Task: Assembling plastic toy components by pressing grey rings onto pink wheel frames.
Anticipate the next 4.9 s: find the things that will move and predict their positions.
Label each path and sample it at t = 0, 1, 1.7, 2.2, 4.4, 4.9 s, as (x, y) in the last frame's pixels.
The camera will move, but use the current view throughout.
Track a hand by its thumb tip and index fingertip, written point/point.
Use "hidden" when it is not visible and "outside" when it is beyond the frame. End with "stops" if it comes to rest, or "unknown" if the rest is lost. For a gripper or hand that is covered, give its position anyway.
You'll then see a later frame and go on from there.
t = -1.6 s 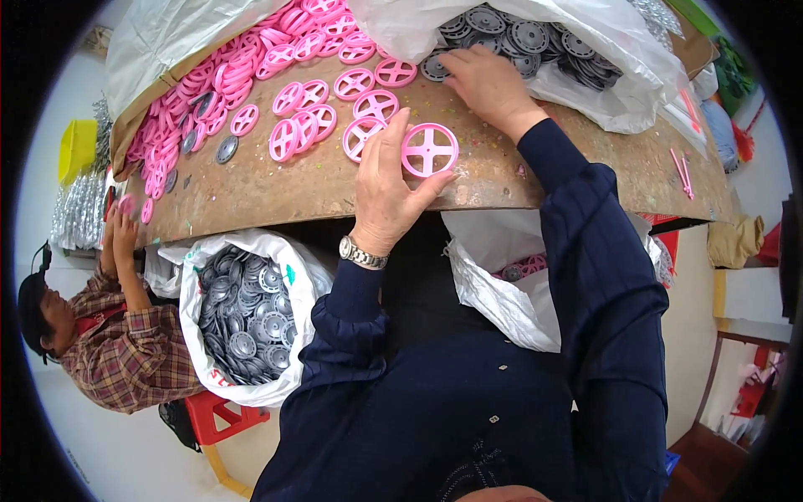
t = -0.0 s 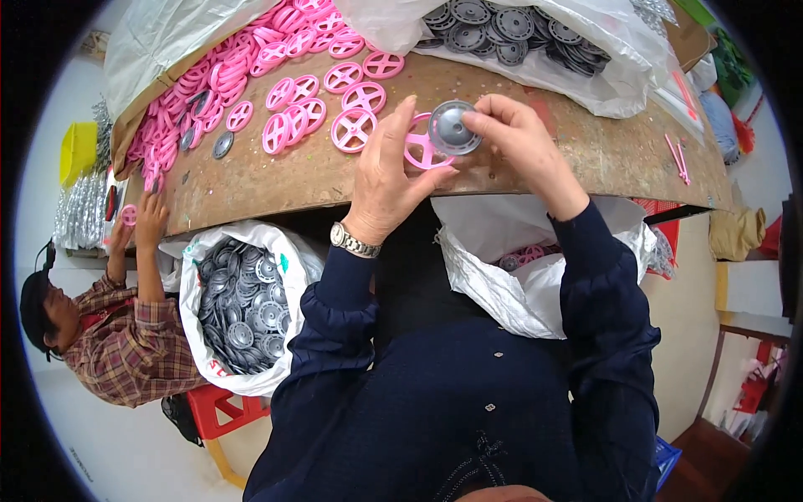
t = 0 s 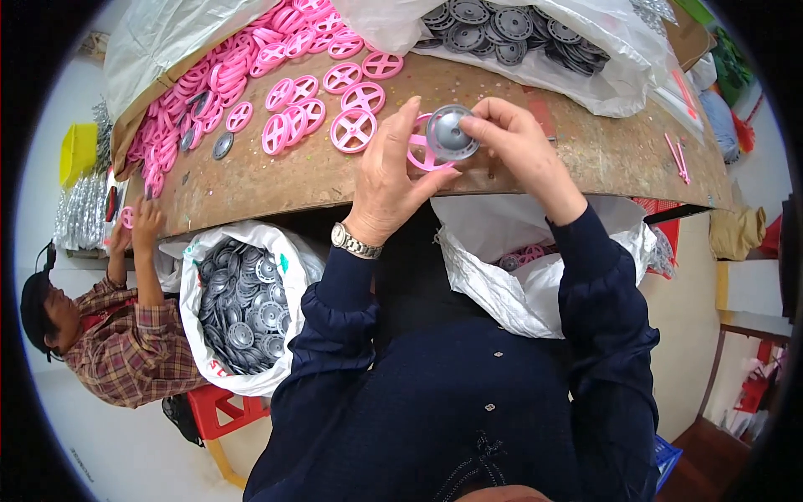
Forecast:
pink wheel frame: (428, 143) (472, 165) (490, 178) (543, 230) hidden hidden
grey plastic disc: (452, 132) (473, 173) (489, 186) (540, 238) hidden hidden
pink wheel frame: (354, 131) (354, 131) (354, 131) (354, 131) (454, 165) (481, 164)
left hand: (452, 172)/(412, 97) (456, 168)/(462, 150) (484, 197)/(481, 164) (410, 149)/(372, 99) (420, 127)/(465, 132) (447, 146)/(473, 149)
right hand: (460, 121)/(467, 128) (486, 166)/(482, 152) (493, 185)/(493, 177) (545, 238)/(547, 218) (483, 153)/(488, 144) (488, 172)/(489, 147)

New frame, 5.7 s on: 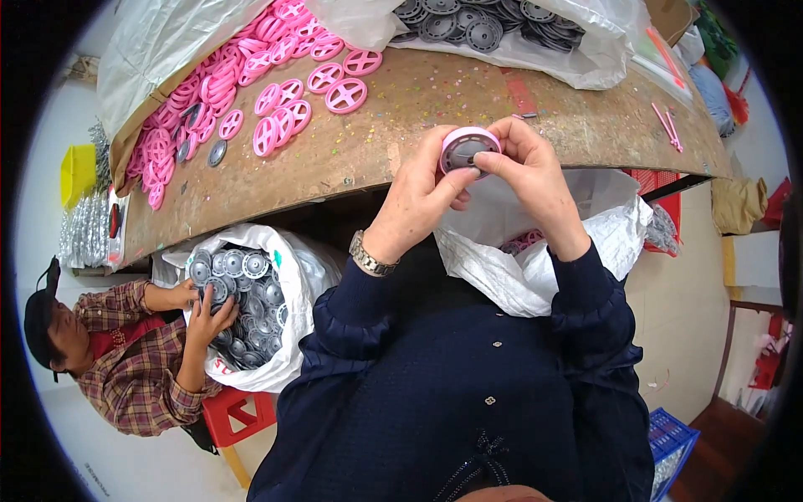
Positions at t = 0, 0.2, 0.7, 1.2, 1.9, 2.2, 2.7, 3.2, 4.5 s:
pink wheel frame: (470, 149) (473, 162) (538, 203) hidden hidden hidden hidden hidden hidden
grey plastic disc: (470, 156) (472, 170) (537, 209) hidden hidden hidden hidden hidden hidden
pink wheel frame: (345, 95) (345, 95) (345, 95) (356, 93) (407, 122) (405, 121) (444, 134) (462, 142) (474, 153)
grey plastic disc: hidden hidden hidden hidden (485, 41) (467, 66) (455, 124) (462, 143) (474, 159)
left hand: (465, 160)/(465, 143) (470, 181)/(467, 149) (404, 114)/(373, 83) (372, 100)/(343, 80) (427, 147)/(396, 91) (425, 148)/(390, 87) (458, 157)/(431, 92) (451, 147)/(456, 131) (467, 170)/(466, 138)
right hand: (478, 156)/(480, 147) (478, 163)/(473, 159) (540, 206)/(546, 192) (523, 163)/(522, 150) (484, 37)/(505, 36) (479, 65)/(488, 70) (468, 116)/(480, 120) (479, 139)/(488, 124) (481, 162)/(477, 146)

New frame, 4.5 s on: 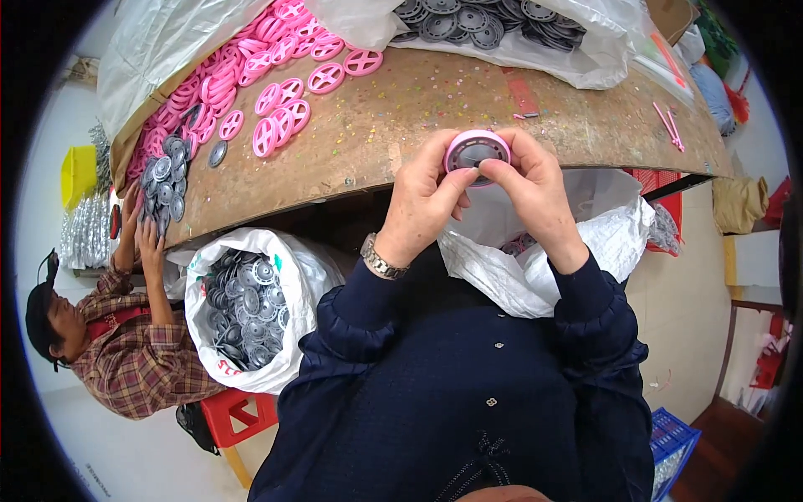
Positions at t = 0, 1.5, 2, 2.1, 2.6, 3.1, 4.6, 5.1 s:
pink wheel frame: (326, 78) (408, 113) (407, 115) (406, 113) (425, 114) (461, 132) (483, 153) (535, 223)
grey plastic disc: hidden hidden (478, 21) (479, 24) (455, 102) (462, 127) (483, 159) (533, 229)
left hand: (469, 171)/(468, 139) (387, 115)/(396, 118) (391, 118)/(396, 121) (389, 115)/(394, 119) (397, 108)/(412, 111) (431, 125)/(446, 126) (474, 169)/(474, 139) (406, 89)/(399, 74)
right hand: (484, 163)/(479, 147) (486, 36)/(497, 27) (469, 21)/(491, 21) (476, 20)/(493, 24) (465, 95)/(473, 99) (473, 118)/(469, 101) (490, 169)/(491, 142) (558, 222)/(554, 200)

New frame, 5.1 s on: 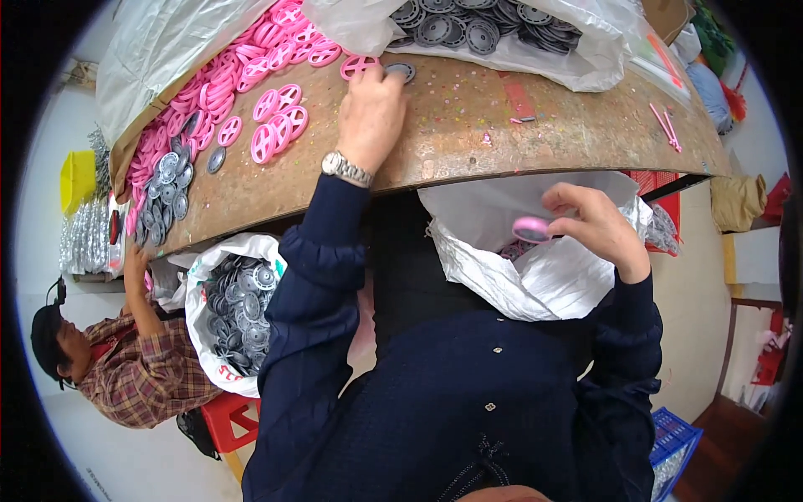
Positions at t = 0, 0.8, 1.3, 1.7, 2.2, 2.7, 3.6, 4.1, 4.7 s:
pink wheel frame: (358, 65) (358, 65) (358, 65) (367, 67) (428, 111) (468, 155) (492, 181) (506, 211) hidden
grey plastic disc: (399, 73) (397, 64) (466, 110) (460, 143) (481, 120) (471, 153) (490, 192) (504, 215) hidden
left hand: (403, 95)/(396, 81) (394, 79)/(395, 74) (429, 100)/(403, 81) (386, 75)/(351, 62) (435, 135)/(415, 78) (467, 168)/(448, 123) (475, 180)/(474, 167) (494, 219)/(494, 193) (469, 194)/(439, 174)
right hand: (555, 226)/(551, 204) (482, 154)/(479, 142) (475, 111)/(477, 108) (473, 137)/(479, 136) (495, 116)/(495, 122) (484, 148)/(492, 137) (497, 181)/(493, 169) (510, 213)/(507, 192) (572, 254)/(597, 229)

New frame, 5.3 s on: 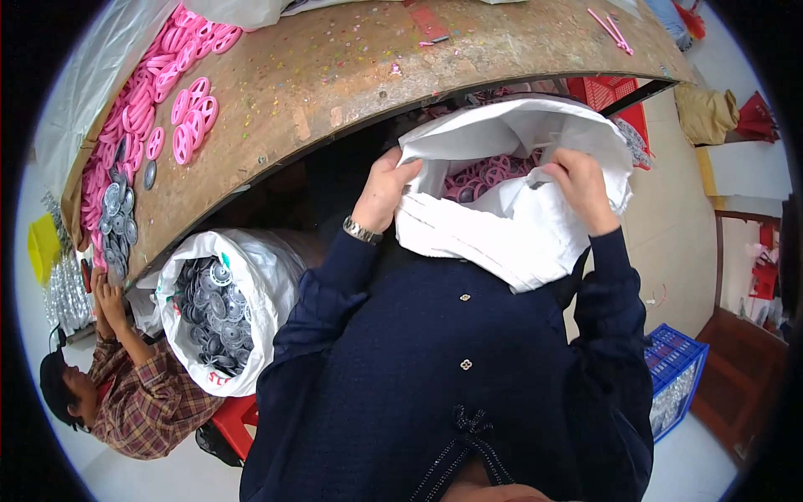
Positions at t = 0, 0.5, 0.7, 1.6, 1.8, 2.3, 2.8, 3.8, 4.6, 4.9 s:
white woven sack: (508, 201) (514, 228) (503, 226) (506, 218) (503, 211) (505, 213) (495, 204) (486, 189) (461, 190) (461, 190)
left hand: (420, 163)/(424, 146) (439, 169)/(445, 140) (413, 172)/(418, 144) (411, 172)/(411, 153) (421, 186)/(417, 165) (414, 186)/(406, 155) (393, 143)/(384, 136) (365, 140)/(360, 134) (356, 184)/(341, 178) (357, 183)/(352, 166)
right hand: (547, 168)/(555, 168) (570, 199)/(576, 200) (580, 189)/(587, 190) (574, 187)/(574, 177) (558, 191)/(562, 178) (535, 198)/(534, 185) (509, 178)/(502, 145) (475, 137)/(474, 121) (480, 150)/(473, 144) (443, 17)/(437, 11)

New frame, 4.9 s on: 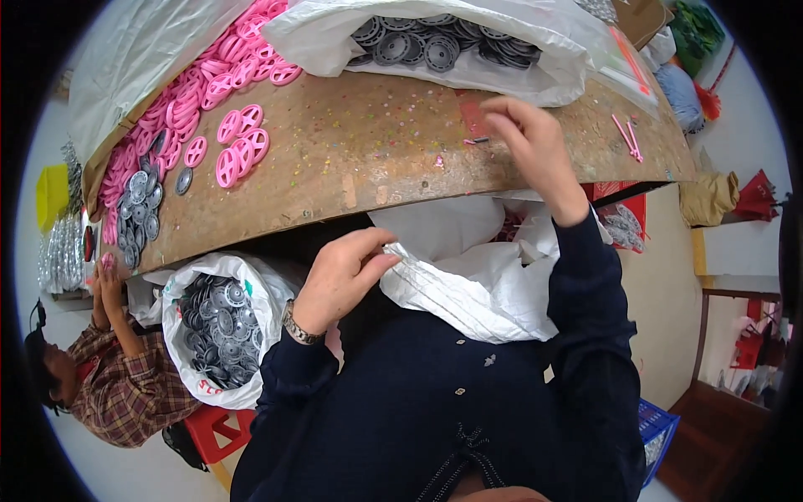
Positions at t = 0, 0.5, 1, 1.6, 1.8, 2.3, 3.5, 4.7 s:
pink wheel frame: (227, 167) (228, 161) (298, 140) (332, 145) (355, 150) (385, 162) (428, 177) (438, 247)
grey plastic disc: hidden (447, 61) (446, 59) (449, 108) (421, 132) (407, 159) (428, 184) (441, 248)
pair of pink wheel frames: (250, 151) (248, 149) (312, 133) (347, 131) (347, 131) (347, 131) (347, 131) (365, 134)
left hand: (389, 257)/(385, 239) (271, 159)/(232, 140) (318, 151)/(295, 127) (356, 161)/(309, 109) (376, 173)/(332, 103) (404, 192)/(364, 126) (424, 198)/(416, 161) (376, 141)/(333, 106)
right hand: (488, 122)/(484, 112) (434, 60)/(460, 43) (446, 59)/(462, 47) (459, 105)/(457, 108) (435, 124)/(433, 127) (415, 157)/(420, 143) (435, 177)/(432, 168) (496, 197)/(492, 184)

